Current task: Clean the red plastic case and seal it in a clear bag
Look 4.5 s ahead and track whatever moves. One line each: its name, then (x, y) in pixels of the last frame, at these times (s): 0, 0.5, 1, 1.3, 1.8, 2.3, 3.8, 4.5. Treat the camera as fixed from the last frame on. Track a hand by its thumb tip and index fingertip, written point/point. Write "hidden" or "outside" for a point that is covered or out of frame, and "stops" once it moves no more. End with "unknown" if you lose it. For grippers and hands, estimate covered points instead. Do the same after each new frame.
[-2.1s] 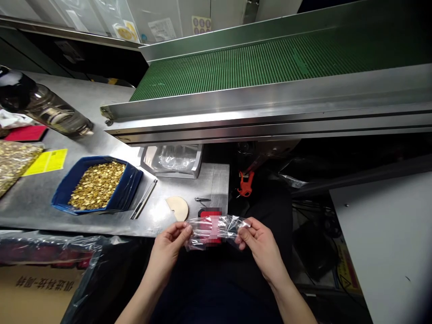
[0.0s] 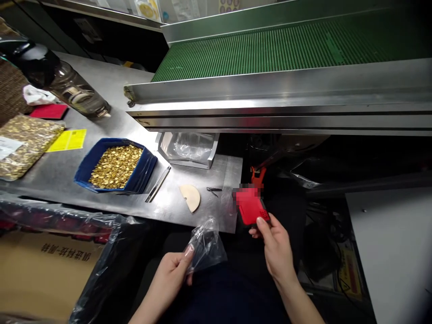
red plastic case with black trim: (250, 206) (229, 255) (240, 239) (234, 248) (222, 241) (218, 230) (223, 259) (226, 276)
clear plastic bag: (206, 247) (220, 233) (228, 229) (226, 238) (219, 254) (215, 244) (222, 278) (222, 277)
left hand: (194, 246)/(190, 284) (209, 227)/(203, 246) (219, 241)/(220, 245) (225, 250)/(229, 252) (207, 233)/(213, 219) (208, 228)/(202, 212) (213, 249)/(222, 238) (216, 261)/(229, 253)
right hand: (257, 219)/(254, 216) (242, 276)/(240, 280) (246, 256)/(243, 258) (238, 261)/(236, 263) (243, 232)/(231, 252) (230, 249)/(232, 255) (240, 268)/(247, 267) (240, 280)/(247, 280)

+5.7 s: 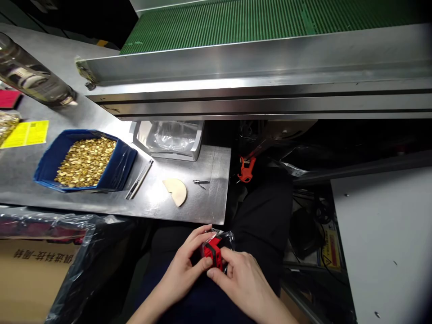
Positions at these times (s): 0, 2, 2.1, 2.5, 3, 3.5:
red plastic case with black trim: (214, 253) (217, 228) (216, 224) (210, 226) (209, 240) (180, 264)
clear plastic bag: (217, 247) (212, 225) (212, 223) (207, 224) (210, 236) (188, 256)
left hand: (213, 256)/(216, 236) (208, 226)/(215, 227) (214, 235)/(221, 240) (211, 266)/(213, 212) (201, 244)/(208, 220) (179, 255)/(198, 238)
right hand: (212, 271)/(220, 274) (210, 254)/(207, 244) unknown

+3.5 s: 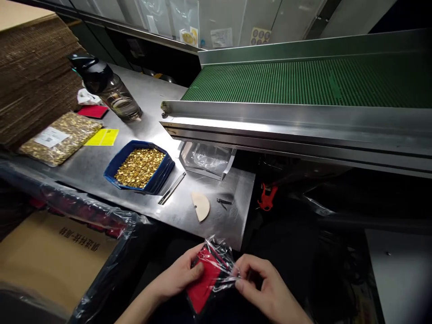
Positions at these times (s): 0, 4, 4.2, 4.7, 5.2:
small gold metal piece: hidden (216, 223) (229, 232) (261, 253) (259, 247)
left hand: (207, 269)/(221, 257) (221, 223)/(217, 227) (260, 249)/(253, 254) (262, 251)/(261, 257) (260, 248)/(254, 245)
right hand: (235, 286)/(243, 290) (260, 244)/(252, 235) (254, 257)/(246, 243) (275, 248)/(267, 247) (267, 248)/(259, 247)

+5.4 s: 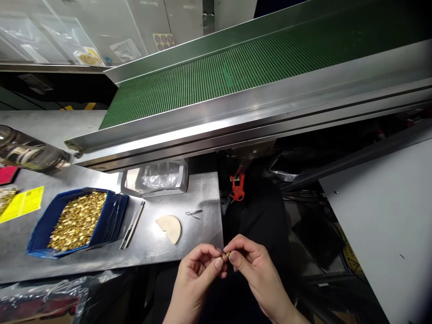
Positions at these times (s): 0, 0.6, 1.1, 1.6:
left hand: (226, 259)/(221, 257) (227, 261)/(222, 260) (226, 259)/(219, 241) (224, 254)/(221, 238)

